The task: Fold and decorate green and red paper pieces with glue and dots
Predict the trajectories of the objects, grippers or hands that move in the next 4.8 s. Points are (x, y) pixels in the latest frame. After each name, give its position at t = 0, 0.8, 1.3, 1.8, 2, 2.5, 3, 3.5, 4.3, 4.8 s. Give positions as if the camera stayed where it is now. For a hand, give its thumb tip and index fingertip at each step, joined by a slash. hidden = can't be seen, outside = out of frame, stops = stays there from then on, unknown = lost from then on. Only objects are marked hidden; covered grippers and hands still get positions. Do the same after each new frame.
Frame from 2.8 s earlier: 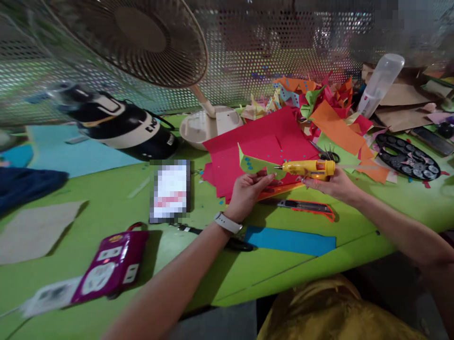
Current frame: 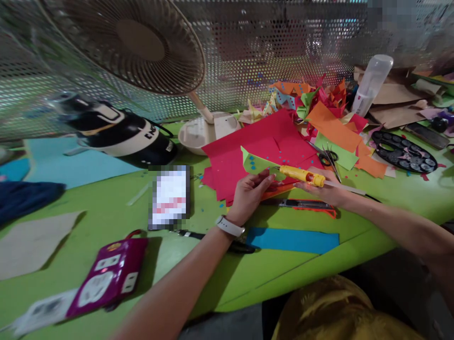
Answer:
yellow hot glue gun: (303, 176) hidden hidden hidden (302, 177) (302, 177) (356, 125) (395, 157) stops
metal tweezers: (334, 167) (334, 167) (334, 167) (334, 167) (334, 167) (334, 167) (334, 167) (334, 167) (337, 161) (330, 136)

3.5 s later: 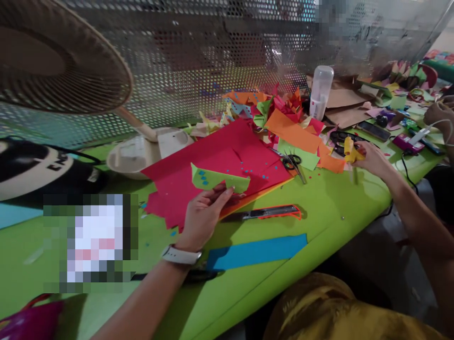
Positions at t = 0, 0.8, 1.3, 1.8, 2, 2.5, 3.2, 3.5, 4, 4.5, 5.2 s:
metal tweezers: (297, 169) (299, 162) (278, 141) (278, 157) (284, 159) (282, 164) (277, 171) (277, 170) (278, 169) (284, 162) (270, 194)
left hand: (235, 189)/(227, 188) (234, 187)/(228, 186) (229, 187)/(225, 187) (230, 187)/(225, 186) (230, 187)/(225, 186) (230, 187)/(226, 186) (231, 188)/(226, 186) (232, 188)/(226, 186) (231, 188)/(225, 187) (230, 187)/(225, 186) (242, 193)/(247, 196)
right hand: (350, 161)/(354, 144) (301, 167)/(292, 162) (265, 144)/(271, 144) (267, 167)/(277, 171) (272, 166)/(274, 169) (268, 170)/(267, 170) (267, 173)/(267, 176) (267, 173)/(267, 175) (267, 172)/(266, 174) (267, 168)/(265, 170) (257, 193)/(247, 195)

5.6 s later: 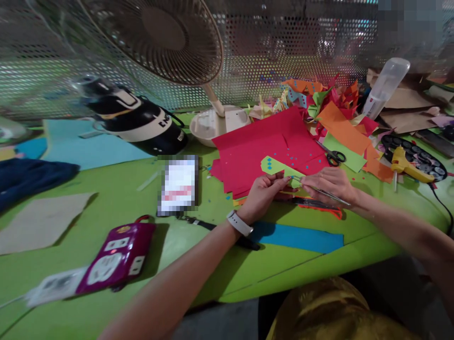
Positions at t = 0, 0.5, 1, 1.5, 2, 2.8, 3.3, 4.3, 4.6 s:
metal tweezers: (323, 193) (332, 164) (332, 165) (332, 167) (336, 166) (336, 170) (335, 171) (338, 168) (336, 166)
left hand: (294, 180)/(291, 182) (294, 179)/(291, 189) (295, 180)/(294, 193) (296, 180)/(294, 193) (298, 182)/(297, 190) stops
right hand: (305, 189)/(298, 190) (312, 164)/(312, 165) (311, 164)/(311, 166) (310, 167)/(310, 167) (315, 163)/(313, 163) (313, 168)/(310, 167) (312, 168)/(309, 170) (316, 165)/(314, 165) (315, 164)/(313, 164)

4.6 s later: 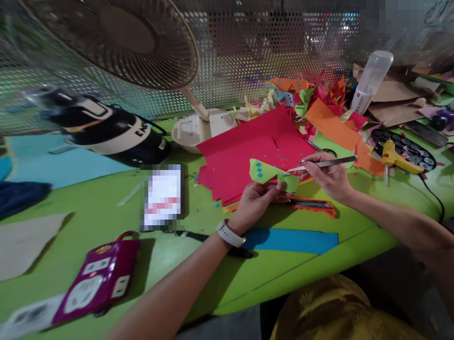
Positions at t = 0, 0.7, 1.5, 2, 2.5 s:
green paper piece with blue dots: (272, 173) (273, 173) (273, 172) (273, 171) (250, 163)
metal tweezers: (325, 163) (325, 163) (326, 163) (335, 153) (321, 179)
left hand: (286, 186)/(286, 189) (285, 186)/(286, 190) (285, 186)/(285, 190) (286, 185)/(286, 189) (272, 171)/(271, 173)
right hand: (303, 163)/(302, 163) (303, 162)/(303, 163) (303, 163)/(303, 164) (314, 152)/(311, 151) (327, 174)/(311, 178)

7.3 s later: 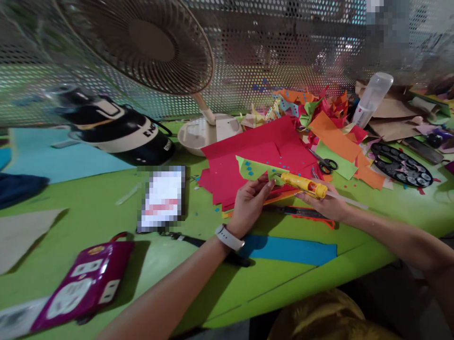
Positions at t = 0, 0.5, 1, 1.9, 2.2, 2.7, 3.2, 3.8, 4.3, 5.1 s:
metal tweezers: (316, 175) (316, 175) (316, 175) (316, 175) (316, 175) (336, 180) (328, 149) (332, 155) (329, 159) (327, 161)
left hand: (275, 183)/(272, 181) (276, 183)/(272, 181) (276, 183)/(271, 180) (276, 181)/(271, 177) (269, 176)/(262, 175) (264, 174)/(257, 174) (264, 174)/(256, 175) (264, 175)/(257, 175) (265, 175)/(257, 175) (268, 176)/(261, 176)

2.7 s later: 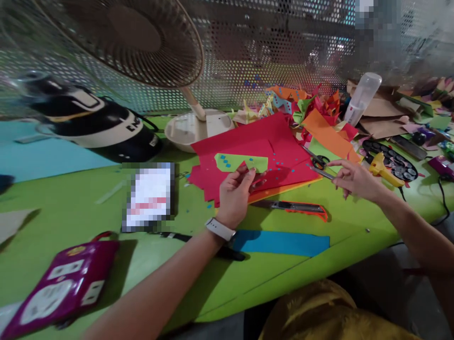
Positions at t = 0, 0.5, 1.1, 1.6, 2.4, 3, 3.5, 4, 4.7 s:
green paper piece with blue dots: (241, 161) (242, 162) (243, 163) (244, 163) (246, 163) (253, 163) (268, 169) (235, 160) (234, 160)
metal tweezers: (328, 175) (320, 144) (324, 151) (321, 156) (320, 157) (328, 157) (323, 178) (324, 155) (319, 152)
left hand: (258, 169)/(250, 170) (257, 170)/(249, 171) (258, 170)/(249, 171) (258, 171)/(250, 171) (261, 172)/(254, 172) (267, 174)/(263, 172) (279, 183)/(273, 179) (253, 167)/(243, 168) (250, 166)/(240, 168)
right hand: (331, 181)/(327, 173) (313, 146)/(310, 151) (315, 153)/(314, 159) (311, 157)/(310, 163) (312, 158)/(310, 163) (313, 159)/(309, 161) (305, 176)/(299, 179) (310, 157)/(308, 161) (304, 155)/(304, 155)

